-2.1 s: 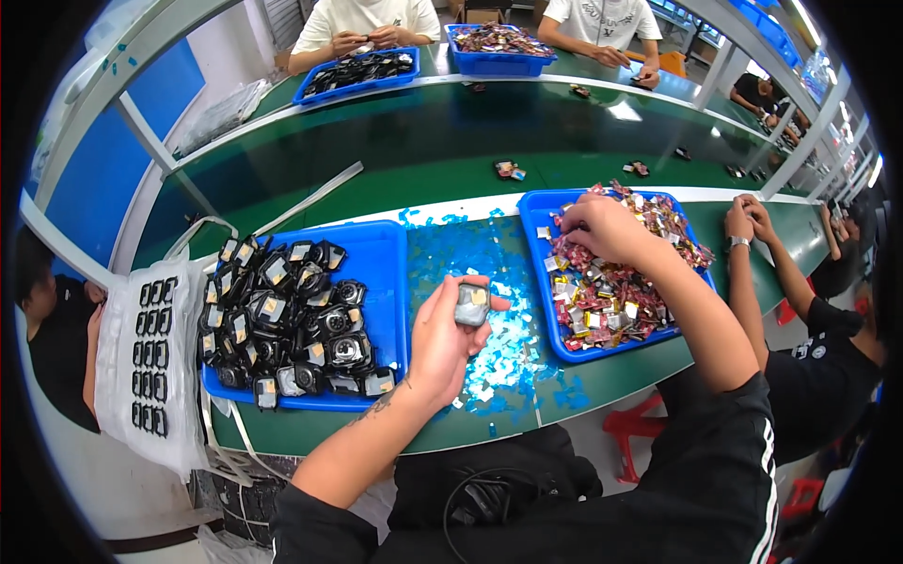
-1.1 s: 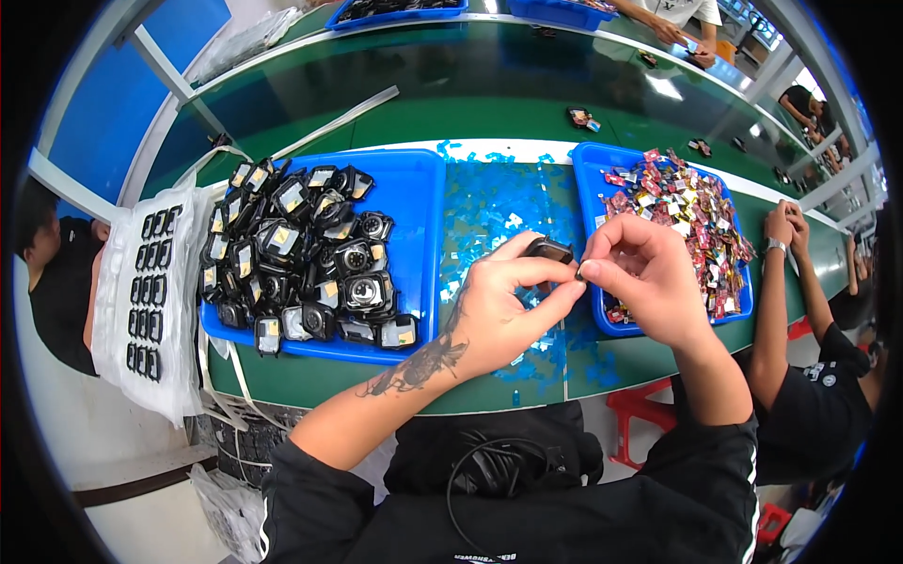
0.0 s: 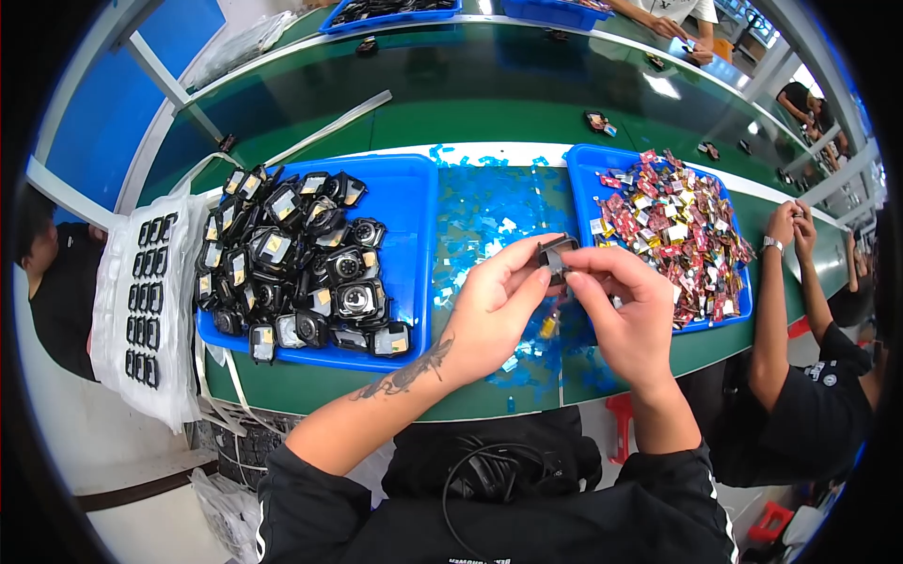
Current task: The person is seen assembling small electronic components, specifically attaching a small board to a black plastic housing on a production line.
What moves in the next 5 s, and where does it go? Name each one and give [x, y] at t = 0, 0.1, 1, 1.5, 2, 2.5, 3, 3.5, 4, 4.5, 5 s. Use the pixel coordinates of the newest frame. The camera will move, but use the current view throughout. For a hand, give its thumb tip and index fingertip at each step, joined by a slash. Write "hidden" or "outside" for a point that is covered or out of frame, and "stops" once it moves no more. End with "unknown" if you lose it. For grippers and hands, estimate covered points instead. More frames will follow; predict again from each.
black plastic housing: [557, 258] [558, 260] [569, 264] [566, 250] [568, 282] [573, 280] [572, 283] [521, 109] [556, 118] stops
red circuit board with battery: [556, 293] [561, 288] [566, 295] [565, 289] [586, 308] [574, 293] [566, 292] [513, 118] [549, 119] stops
black plastic housing: [365, 233] [365, 233] [365, 233] [365, 233] [365, 233] [365, 233] [365, 233] [365, 233] [365, 233] [371, 245] [534, 275]
left hand: [546, 273]/[562, 239] [548, 275]/[563, 238] [557, 287]/[568, 246] [545, 260]/[560, 216] [569, 314]/[573, 302] [569, 307]/[574, 245] [569, 307]/[580, 255] [579, 331]/[614, 311] [589, 375]/[618, 396] [556, 353]/[563, 331] [499, 247]/[530, 256]
right hand: [573, 280]/[571, 253] [573, 269]/[577, 251] [572, 277]/[583, 275] [570, 308]/[577, 287] [603, 306]/[600, 305] [585, 293]/[613, 270] [577, 295]/[604, 258] [519, 124]/[536, 104] [390, 198]/[383, 167] [373, 262]/[377, 243] [569, 316]/[582, 303]

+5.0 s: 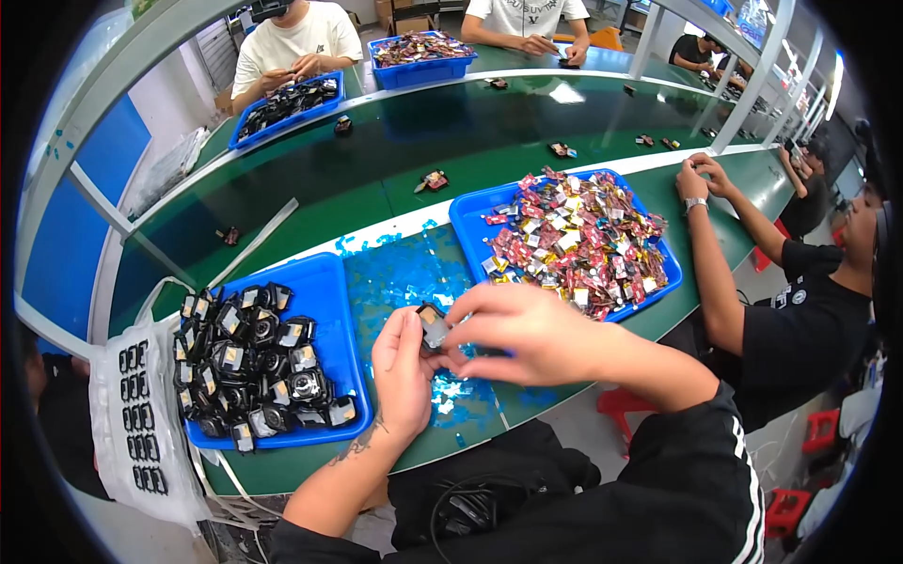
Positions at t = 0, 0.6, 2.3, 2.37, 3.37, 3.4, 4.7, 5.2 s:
black plastic housing: [432, 327] [427, 314] [415, 319] [422, 319] [425, 312] [426, 311] [419, 319] [427, 328]
red circuit board with battery: hidden [557, 199] [413, 340] [422, 344] [404, 341] [405, 340] [445, 341] [443, 347]
left hand: [400, 313]/[430, 311] [441, 321]/[435, 281] [467, 339]/[468, 333] [470, 341]/[473, 330] [455, 331]/[454, 284] [455, 331]/[454, 284] [459, 344]/[476, 313] [464, 346]/[483, 319]
right hand: [471, 351]/[473, 338] [566, 196]/[566, 195] [480, 330]/[459, 313] [482, 332]/[464, 318] [465, 318]/[464, 307] [465, 318]/[465, 307] [494, 329]/[491, 323] [494, 326]/[495, 317]

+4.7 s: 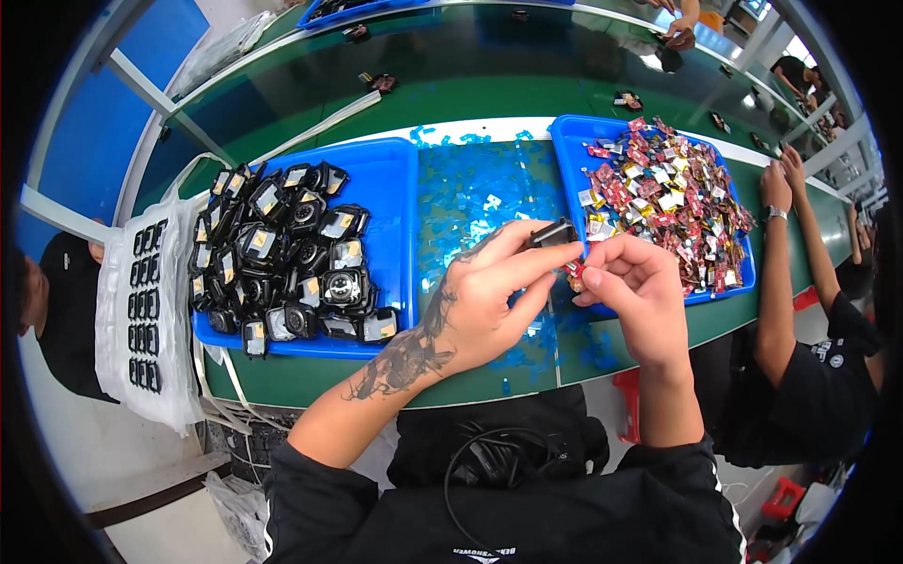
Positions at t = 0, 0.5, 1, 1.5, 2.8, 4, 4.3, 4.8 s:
black plastic housing: [552, 234] [562, 250] [554, 250] [566, 243] [555, 242] [494, 102] [507, 97] [507, 97]
red circuit board with battery: [574, 274] [577, 282] [585, 284] [571, 271] [545, 264] [479, 105] [505, 95] [505, 95]
left hand: [544, 278]/[577, 247] [548, 282]/[583, 257] [553, 286]/[572, 271] [561, 293]/[577, 238] [553, 273]/[541, 203] [565, 281]/[574, 269] [362, 538]/[388, 494] unknown
right hand: [587, 272]/[584, 264] [590, 269]/[592, 258] [593, 280]/[590, 273] [594, 268]/[608, 241] [562, 265]/[586, 257] [492, 113]/[509, 92] [406, 215]/[390, 184] [411, 246]/[395, 231]

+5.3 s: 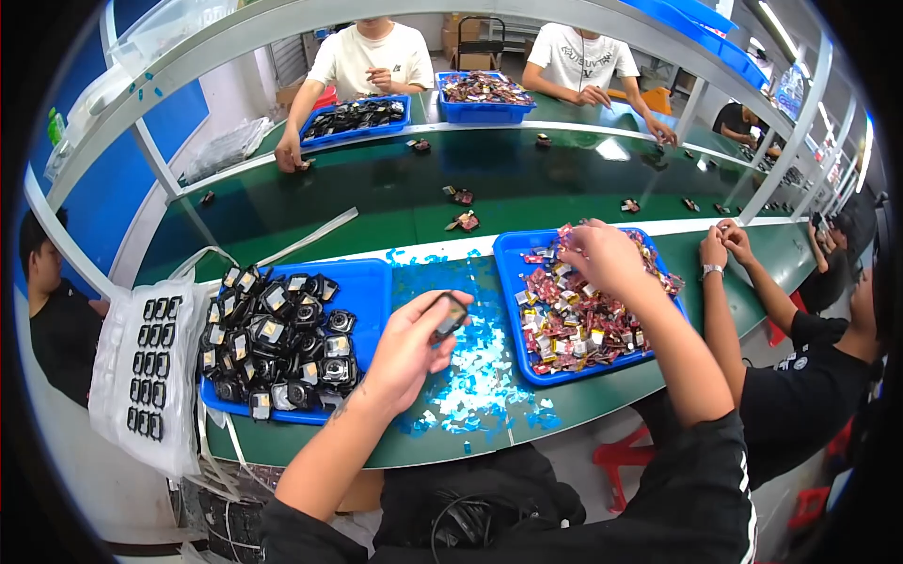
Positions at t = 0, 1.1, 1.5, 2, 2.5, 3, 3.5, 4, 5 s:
black plastic housing: [449, 316] [456, 331] [451, 330] [448, 329] [447, 323] [464, 321] [475, 316] [474, 317] [468, 320]
red circuit board with battery: [567, 243] [479, 336] [477, 335] [474, 334] [476, 326] [461, 348] [469, 341] [469, 340] [486, 349]
left hand: [440, 300]/[463, 303] [485, 355]/[486, 346] [479, 351]/[478, 342] [475, 351]/[475, 339] [469, 340]/[475, 336] [457, 329]/[459, 297] [470, 341]/[476, 308] [470, 342]/[474, 307] [467, 351]/[485, 324]
right hand: [569, 258]/[579, 251] [493, 336]/[494, 329] [490, 330]/[496, 325] [483, 333]/[491, 329] [498, 337]/[488, 319] [478, 348]/[478, 334] [481, 334]/[482, 325] [480, 332]/[480, 323] [504, 350]/[505, 335]

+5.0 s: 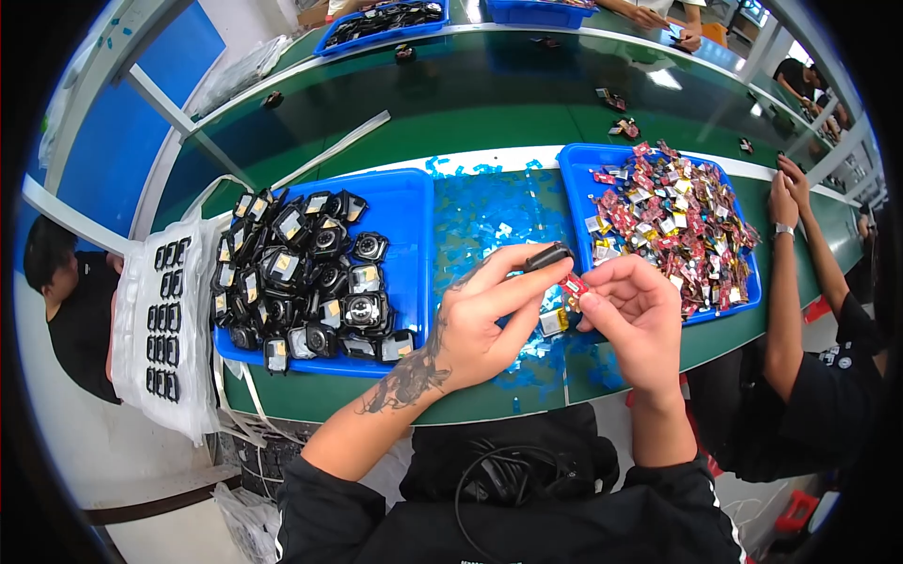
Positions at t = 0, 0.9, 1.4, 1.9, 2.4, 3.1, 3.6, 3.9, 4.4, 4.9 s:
black plastic housing: [547, 257] [555, 273] [560, 279] [559, 290] [557, 285] [567, 191] [507, 126] [531, 124] stops
red circuit board with battery: [567, 296] [567, 298] [549, 291] [545, 294] [547, 297] [556, 206] [499, 125] [523, 122] stops
black plastic housing: [368, 247] [368, 247] [368, 247] [368, 247] [368, 247] [368, 247] [368, 247] [368, 247] [373, 232] [393, 224]
left hand: [537, 293]/[567, 262] [562, 315]/[571, 283] [552, 304]/[553, 242] [549, 303]/[561, 265] [538, 285]/[551, 265] [557, 300]/[500, 222] [574, 343]/[598, 339] [570, 356]/[578, 351] [509, 324]/[463, 302] [426, 254]/[369, 214]
right hand: [584, 296]/[586, 276] [580, 310]/[591, 289] [564, 298]/[593, 268] [569, 310]/[598, 266] [564, 304]/[578, 249] [573, 203]/[574, 164] [511, 121]/[519, 106] [398, 243]/[396, 215] [379, 230]/[377, 208] [404, 238]/[398, 209]

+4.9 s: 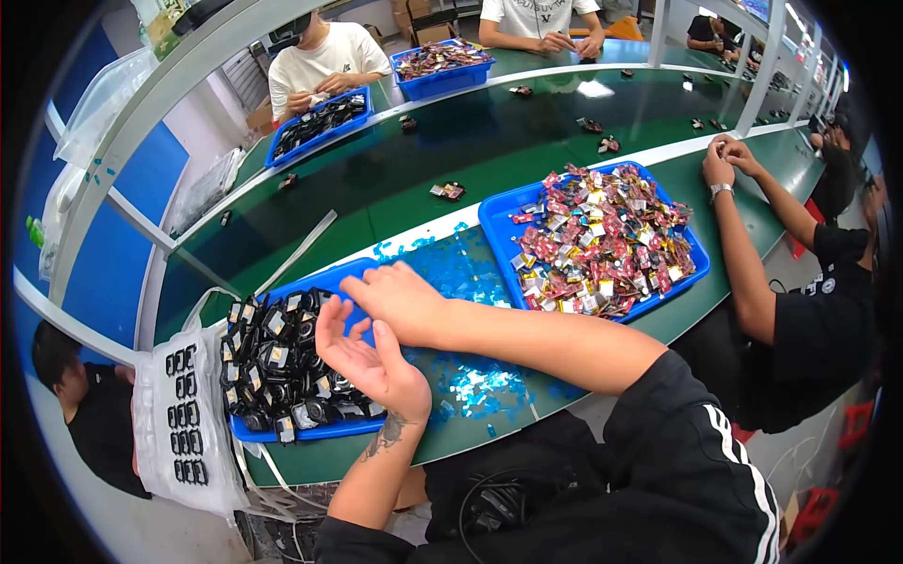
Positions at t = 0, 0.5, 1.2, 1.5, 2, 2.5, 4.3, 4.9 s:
black plastic housing: [353, 307] [420, 320] [444, 327] [440, 321] [452, 316] [423, 302] [455, 322] [453, 315]
red circuit board with battery: hidden hidden hidden [638, 227] [623, 230] [564, 278] [492, 329] [510, 313]
left hand: [375, 325]/[327, 304] [406, 305]/[433, 303] [452, 320]/[443, 307] [438, 311]/[432, 306] [456, 312]/[448, 286] [477, 337]/[459, 292] [490, 339]/[486, 331] [458, 315]/[448, 280]
right hand: [367, 316]/[356, 294] [557, 266]/[551, 251] [648, 205]/[648, 201] [643, 232]/[640, 222] [624, 229]/[634, 222] [572, 276]/[568, 267] [504, 335]/[502, 329] [521, 312]/[520, 297]

